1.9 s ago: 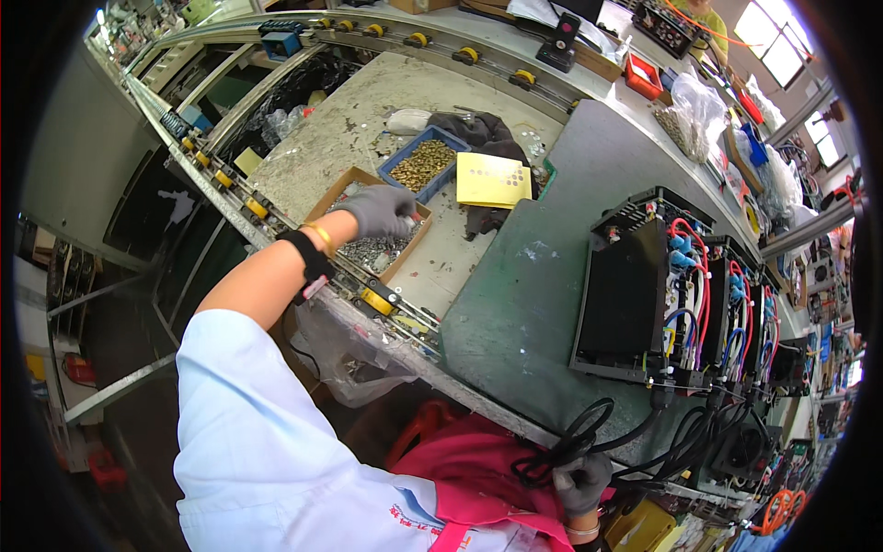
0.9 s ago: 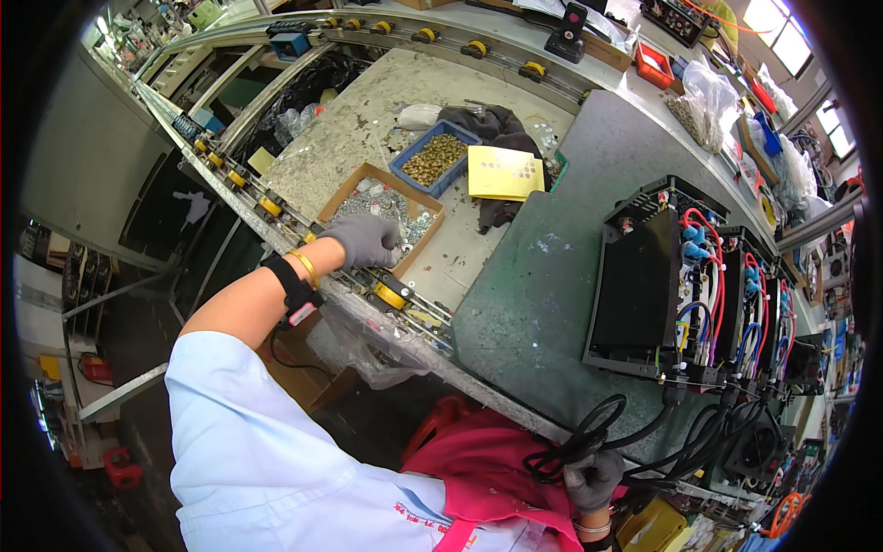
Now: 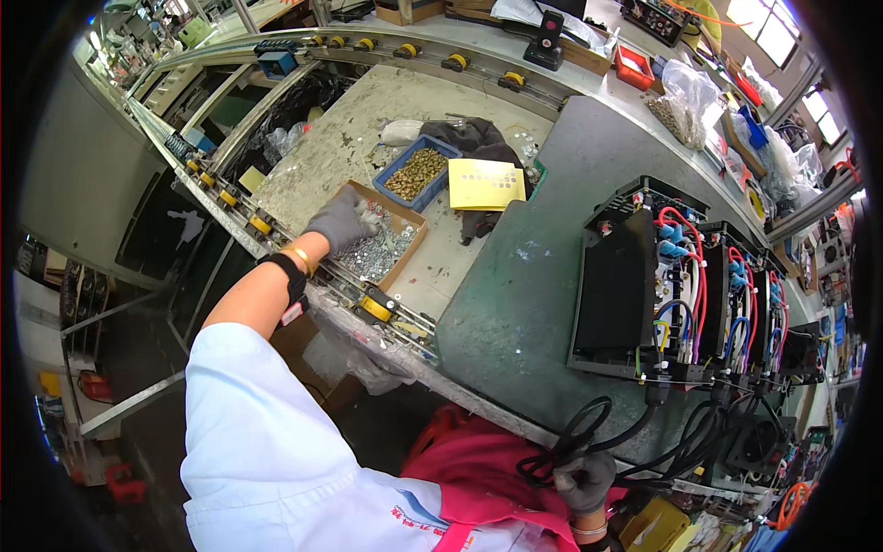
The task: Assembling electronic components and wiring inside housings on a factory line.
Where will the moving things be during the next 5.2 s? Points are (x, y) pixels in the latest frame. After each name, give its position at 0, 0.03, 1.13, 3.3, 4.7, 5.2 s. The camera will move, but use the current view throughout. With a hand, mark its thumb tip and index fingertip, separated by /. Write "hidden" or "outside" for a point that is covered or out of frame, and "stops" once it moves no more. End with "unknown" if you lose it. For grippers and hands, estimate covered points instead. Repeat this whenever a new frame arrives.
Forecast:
small white and red connectors: (367, 214) (362, 209) hidden (321, 208) (695, 516) (694, 530)
left hand: (368, 226)/(355, 204) (366, 224)/(352, 201) (325, 188)/(332, 193) (313, 187)/(326, 196) (718, 517)/(712, 519) (722, 519)/(713, 519)
right hand: (552, 472)/(560, 471) (552, 472)/(560, 470) (539, 471)/(546, 465) (544, 463)/(552, 459) outside outside

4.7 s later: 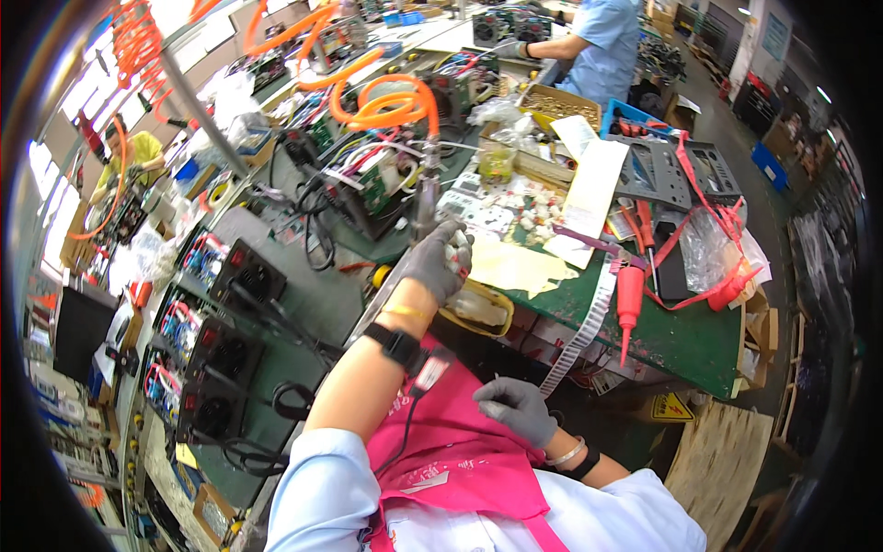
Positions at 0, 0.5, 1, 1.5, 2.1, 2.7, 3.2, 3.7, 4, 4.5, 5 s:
small white and red connectors: (457, 253) (514, 221) (514, 221) (514, 221) (514, 221) hidden hidden hidden hidden hidden hidden
left hand: (452, 219)/(458, 226) (489, 189)/(498, 198) (485, 179)/(501, 195) (458, 248)/(467, 243) (396, 325)/(401, 320) (565, 236)/(571, 227) (594, 157)/(591, 153) (637, 158)/(629, 146) (620, 148)/(618, 141) (612, 158)/(613, 156) (614, 157)/(622, 151)
right hand: (484, 408)/(477, 400) (535, 390)/(529, 381) (537, 344)/(535, 333) (660, 314)/(661, 306) (653, 317)/(657, 312) (653, 332)/(658, 324) (683, 302)/(679, 295) (638, 145)/(628, 142) (652, 166)/(648, 164) (660, 169)/(657, 168) (651, 156)/(646, 153)

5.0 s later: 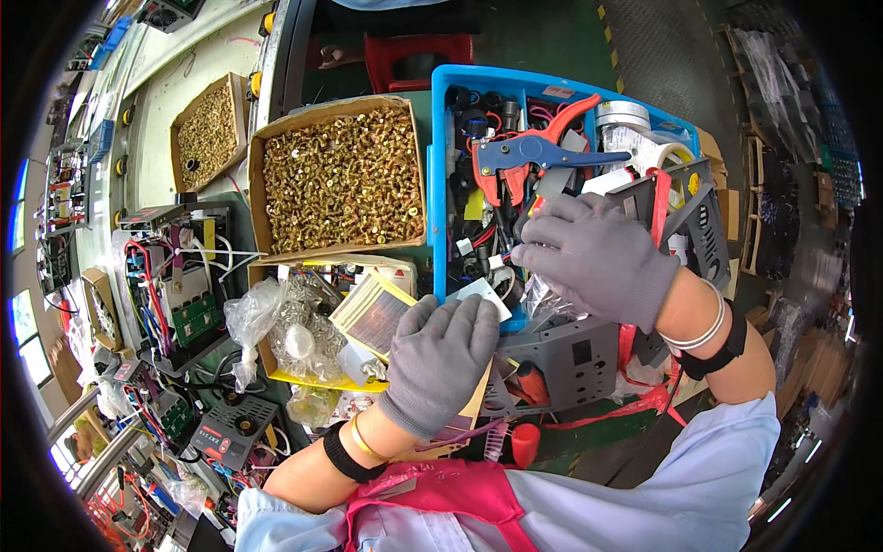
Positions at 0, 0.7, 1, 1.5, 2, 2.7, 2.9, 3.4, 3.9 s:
gray metal panels tied with red ribbon: (621, 297) (628, 296) (632, 296) (634, 297) (639, 295) (641, 304) stops
clear bag with coiled white strip: (545, 297) (549, 302) (548, 309) (574, 303) (584, 301) (550, 305) (540, 315) (553, 308) (542, 335)
yellow-edged gray label sheets: hidden (630, 199) (630, 203) (623, 210) (622, 214) stops
small white square plate: (480, 298) (475, 273) (472, 262) (468, 244) stops
left hand: (472, 340)/(487, 304) (487, 265)/(516, 229) (505, 235)/(515, 217) (526, 294)/(543, 266) (552, 338)/(557, 265) (517, 359)/(541, 330) (507, 368)/(525, 343) (498, 292)/(540, 256) (522, 323)/(543, 303)
right hand: (555, 283)/(545, 266) (571, 306)/(561, 281) (584, 303)/(572, 284) (614, 305)/(598, 299) (609, 319)/(599, 308) (619, 313)/(621, 256) (618, 313)/(622, 262) (622, 310)/(633, 260) (624, 314)/(636, 267)

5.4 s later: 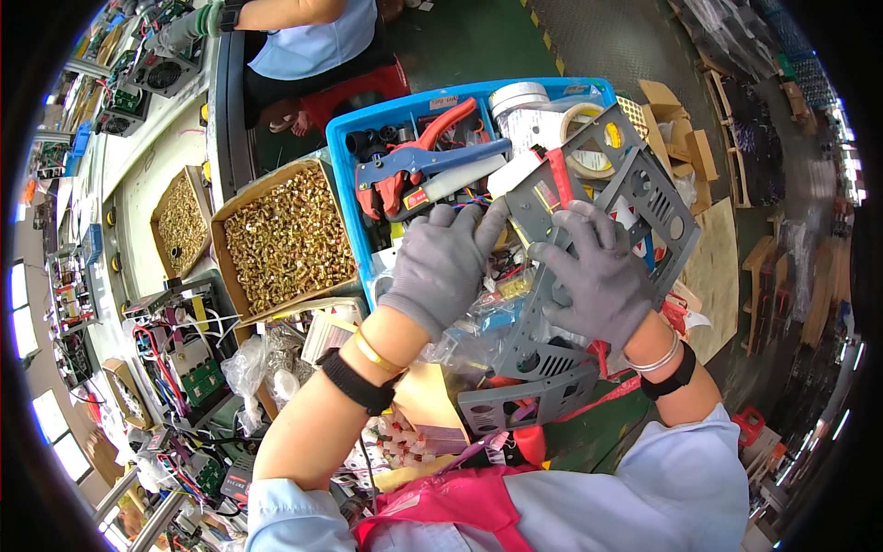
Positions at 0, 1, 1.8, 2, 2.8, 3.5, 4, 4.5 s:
red and blue wire stripper: (413, 160) (411, 160) (390, 124) (386, 122) (402, 165) stops
gray metal panels tied with red ribbon: (593, 280) (571, 290) (581, 284) (584, 279) (591, 298) (610, 305) (594, 304) (599, 306)
round yellow tin in clear bag: (497, 235) (409, 255) stops
small orange and blue box: hidden hidden hidden hidden (527, 212) (568, 225) (571, 215) (581, 214)
yellow-edged gray label sheets: (535, 200) (523, 224) (527, 224) (536, 225) (540, 246) (597, 238) (593, 235) (605, 241)
left hand: (475, 255)/(492, 211) (322, 270)/(308, 231) (405, 165)/(372, 122) (407, 166)/(368, 122) (487, 240)/(464, 171) (622, 316)/(578, 250) (586, 262)/(577, 230) (605, 258)/(598, 240)
right hand: (556, 299)/(545, 255) (468, 172)/(465, 143) (502, 176)/(492, 175) (522, 174)/(513, 173) (553, 193)/(574, 179) (606, 191)/(608, 194) (601, 194)/(604, 192) (611, 200)/(618, 201)

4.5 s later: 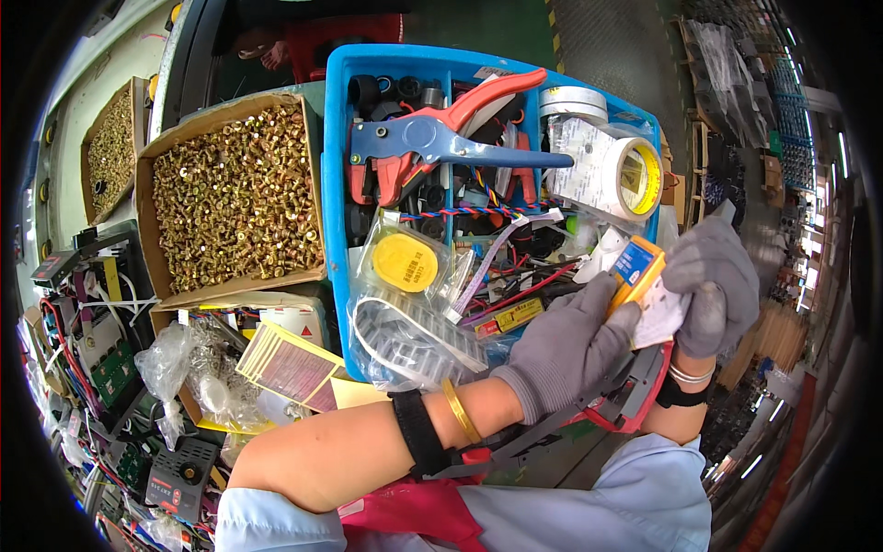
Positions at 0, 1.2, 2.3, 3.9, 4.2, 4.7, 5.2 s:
gray metal panels tied with red ribbon: (637, 381) (632, 336) (629, 331) (606, 353) (597, 317) (605, 362) (609, 366)
clear bag of white and red connectors: hidden hidden hidden (611, 112) (569, 80) (623, 254) (477, 441)
small orange and blue box: (633, 272) (647, 257) (671, 369) (671, 369) (671, 369) hidden hidden
yellow-edged gray label sheets: (660, 315) (642, 282) (633, 292) (588, 291) (575, 262) (568, 243) (560, 223)
tape roll with crumpled clear bag: (610, 171) (637, 205) (654, 211) (659, 225) (619, 163) (618, 178) (617, 194)
left hand: (627, 314)/(611, 285) (614, 282)/(614, 241) (580, 226)/(600, 203) (597, 172)/(618, 144) (603, 139)/(606, 106) (584, 308)/(608, 258) (452, 482)/(445, 411)
right hand: (688, 281)/(678, 273) (686, 229)/(678, 208) (733, 251)/(695, 215) (720, 259)/(683, 228) (654, 189)/(647, 178) (721, 261)/(691, 174) (517, 441)/(514, 401)

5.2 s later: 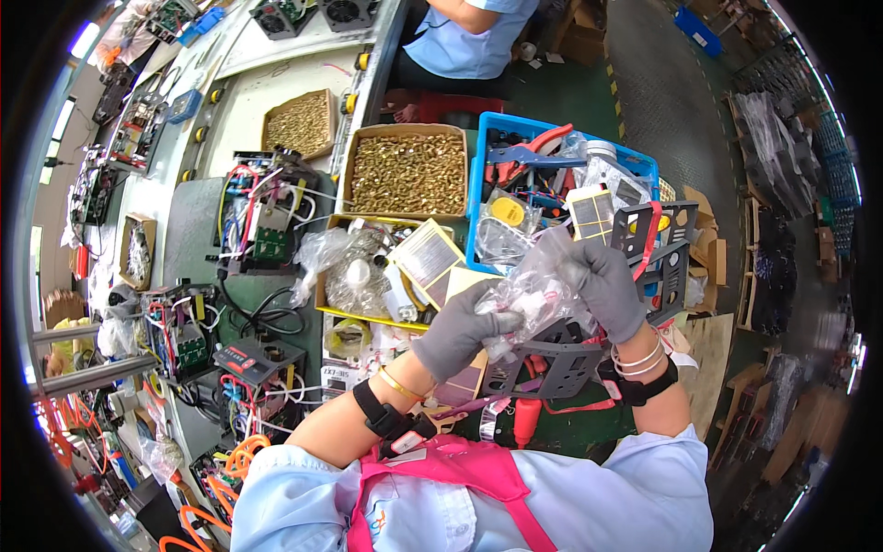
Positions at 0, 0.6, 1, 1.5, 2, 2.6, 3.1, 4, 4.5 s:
round yellow tin in clear bag: (508, 211) (508, 211) (511, 208) (478, 174) (430, 185) (426, 180) (415, 190) stops
clear bag of white and red connectors: (535, 294) (453, 374) (429, 375) (417, 389) (402, 389) (406, 393) (400, 383) (403, 380) (412, 378)
left hand: (517, 322)/(517, 291) (420, 402)/(436, 359) (401, 410)/(411, 370) (389, 423)/(400, 387) (379, 426)/(385, 386) (381, 428)/(390, 390) (382, 417)/(385, 376) (365, 398)/(388, 381) (390, 409)/(385, 366)
right hand: (557, 273)/(557, 269) (526, 213)/(530, 196) (518, 220)/(531, 200) (490, 180)/(488, 184) (447, 194)/(441, 185) (441, 208)/(445, 180) (462, 187)/(459, 167) (435, 370)/(426, 354) (454, 350)/(447, 343)

